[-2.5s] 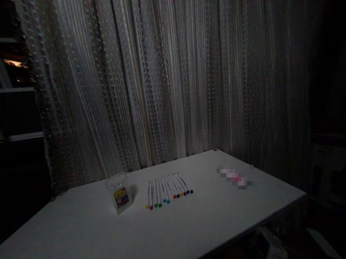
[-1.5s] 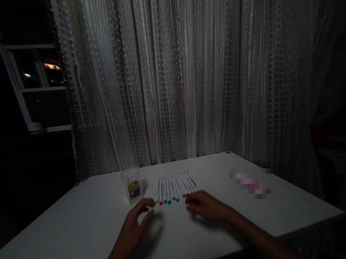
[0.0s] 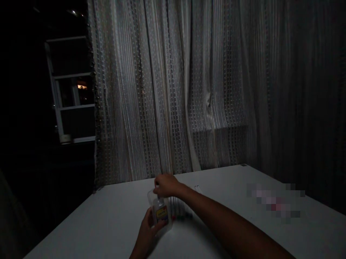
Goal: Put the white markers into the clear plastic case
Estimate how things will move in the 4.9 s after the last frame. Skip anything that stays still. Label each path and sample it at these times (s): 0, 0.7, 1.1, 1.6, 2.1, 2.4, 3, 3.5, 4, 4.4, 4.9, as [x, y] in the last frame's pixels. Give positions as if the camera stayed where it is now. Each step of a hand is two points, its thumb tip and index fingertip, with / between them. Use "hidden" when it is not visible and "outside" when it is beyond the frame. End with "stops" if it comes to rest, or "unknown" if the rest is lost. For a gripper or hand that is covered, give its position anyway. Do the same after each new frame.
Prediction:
white marker with black cap: [158, 198] [156, 209] stops
white marker with dark blue cap: [205, 197] [205, 197] [204, 197] [199, 180] [158, 193] [158, 206] [159, 205] [158, 207] stops
right hand: [155, 192]/[155, 189] [201, 194]/[200, 193] [208, 202]/[209, 200] [204, 179]/[202, 180] [155, 187]/[155, 187] [153, 199]/[154, 197] [150, 196]/[153, 197] [174, 183]/[173, 184] [191, 208]/[191, 205] [194, 210]/[192, 208] [194, 198]/[194, 197]

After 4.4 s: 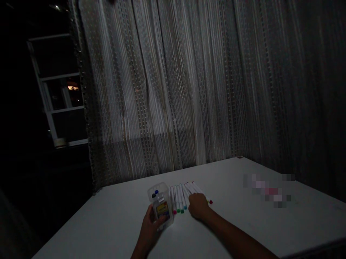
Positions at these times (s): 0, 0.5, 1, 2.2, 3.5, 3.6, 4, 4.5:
white marker with orange cap: [189, 190] [189, 192] [192, 194] [161, 202] [163, 205] stops
white marker with red cap: [203, 193] [203, 193] [203, 193] [203, 193] [203, 193] [202, 192] [201, 188] [161, 182]
white marker with light blue cap: [186, 196] [188, 202] stops
right hand: [193, 203]/[191, 202] [193, 192]/[193, 191] [198, 201]/[196, 199] [156, 191]/[158, 190] [209, 196]/[205, 191] unknown

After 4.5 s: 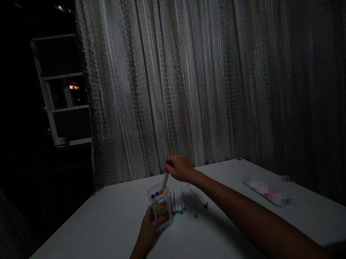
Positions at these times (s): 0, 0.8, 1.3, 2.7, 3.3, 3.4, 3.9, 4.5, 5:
white marker with red cap: [165, 179] [164, 198] hidden hidden hidden hidden hidden hidden hidden
right hand: [166, 165]/[167, 166] [162, 190]/[162, 190] [159, 189]/[158, 189] [160, 194]/[155, 193] [151, 190]/[152, 187] [150, 190]/[152, 187] [157, 184]/[155, 185] [152, 192]/[154, 189] [154, 192]/[155, 188]

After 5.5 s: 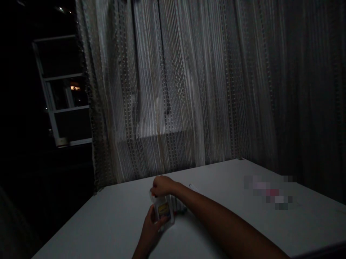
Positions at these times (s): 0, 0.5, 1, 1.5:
right hand: [153, 190]/[155, 190] [154, 191]/[153, 192] [201, 191]/[198, 189] [201, 198]/[200, 195]

